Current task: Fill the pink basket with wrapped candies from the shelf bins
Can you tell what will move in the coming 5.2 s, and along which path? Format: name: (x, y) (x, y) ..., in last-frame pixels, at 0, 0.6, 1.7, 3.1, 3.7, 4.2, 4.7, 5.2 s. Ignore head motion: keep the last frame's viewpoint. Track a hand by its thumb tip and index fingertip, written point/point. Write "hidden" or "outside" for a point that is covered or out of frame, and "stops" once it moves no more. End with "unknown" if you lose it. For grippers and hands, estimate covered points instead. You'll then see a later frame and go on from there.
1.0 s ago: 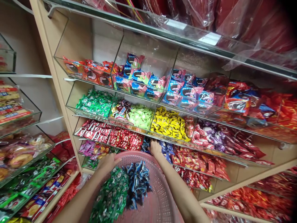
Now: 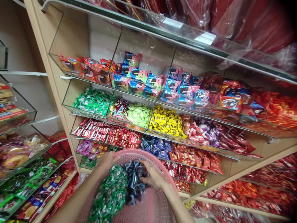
dark blue wrapped candy: hidden hidden hidden hidden hidden hidden (145, 143) (141, 157)
right hand: (142, 180)/(139, 161) (146, 174)/(140, 160) (143, 144)/(144, 141) (130, 165)/(129, 166) (143, 143)/(144, 147) (143, 141)/(143, 140) (145, 140)/(144, 140) (145, 152)/(144, 156)

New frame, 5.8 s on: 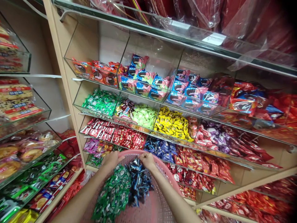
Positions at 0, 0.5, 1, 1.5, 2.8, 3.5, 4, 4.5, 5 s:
right hand: (138, 155)/(140, 162) (154, 147)/(152, 147) (152, 146)/(151, 145) (154, 144)/(152, 143) (147, 158)/(144, 158) (145, 157)/(143, 158) (159, 144)/(156, 141) unknown

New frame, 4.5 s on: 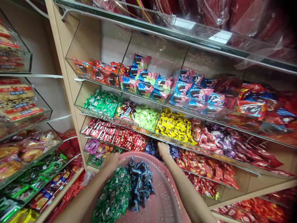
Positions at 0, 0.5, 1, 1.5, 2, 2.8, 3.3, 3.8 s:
pink plastic basket: (137, 196) (137, 198) (137, 201) (138, 202) (137, 200) (138, 197) (137, 190) (136, 192)
dark blue wrapped candy: hidden hidden (157, 164) (156, 176) (155, 176) hidden hidden hidden

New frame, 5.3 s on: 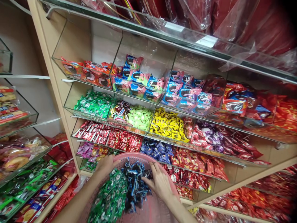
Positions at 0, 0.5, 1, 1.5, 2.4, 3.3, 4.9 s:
dark blue wrapped candy: hidden hidden hidden (148, 147) (156, 170) (157, 188) hidden
right hand: (145, 176)/(148, 162) (152, 147)/(150, 146) (151, 144)/(149, 144) (150, 146)/(148, 145) (162, 171)/(158, 171) (160, 185)/(158, 185) (151, 144)/(149, 143)

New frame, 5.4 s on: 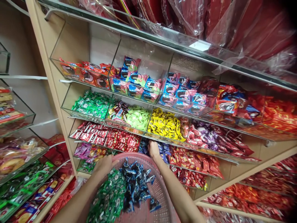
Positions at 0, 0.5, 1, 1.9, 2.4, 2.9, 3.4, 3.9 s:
dark blue wrapped candy: hidden (148, 150) (153, 182) (152, 176) hidden hidden hidden hidden
dark blue wrapped candy: hidden hidden hidden hidden hidden hidden (143, 145) (151, 161)
right hand: (151, 144)/(149, 144) (152, 151)/(149, 151) (159, 179)/(156, 183) (156, 174)/(155, 178) (141, 149)/(141, 141) (140, 148)/(140, 144) (145, 143)/(142, 142) (156, 162)/(152, 159)

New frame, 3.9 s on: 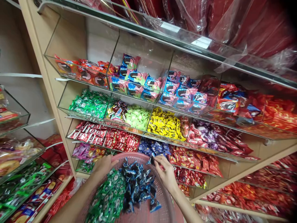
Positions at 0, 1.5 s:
right hand: (156, 162)/(152, 159) (146, 143)/(142, 139)

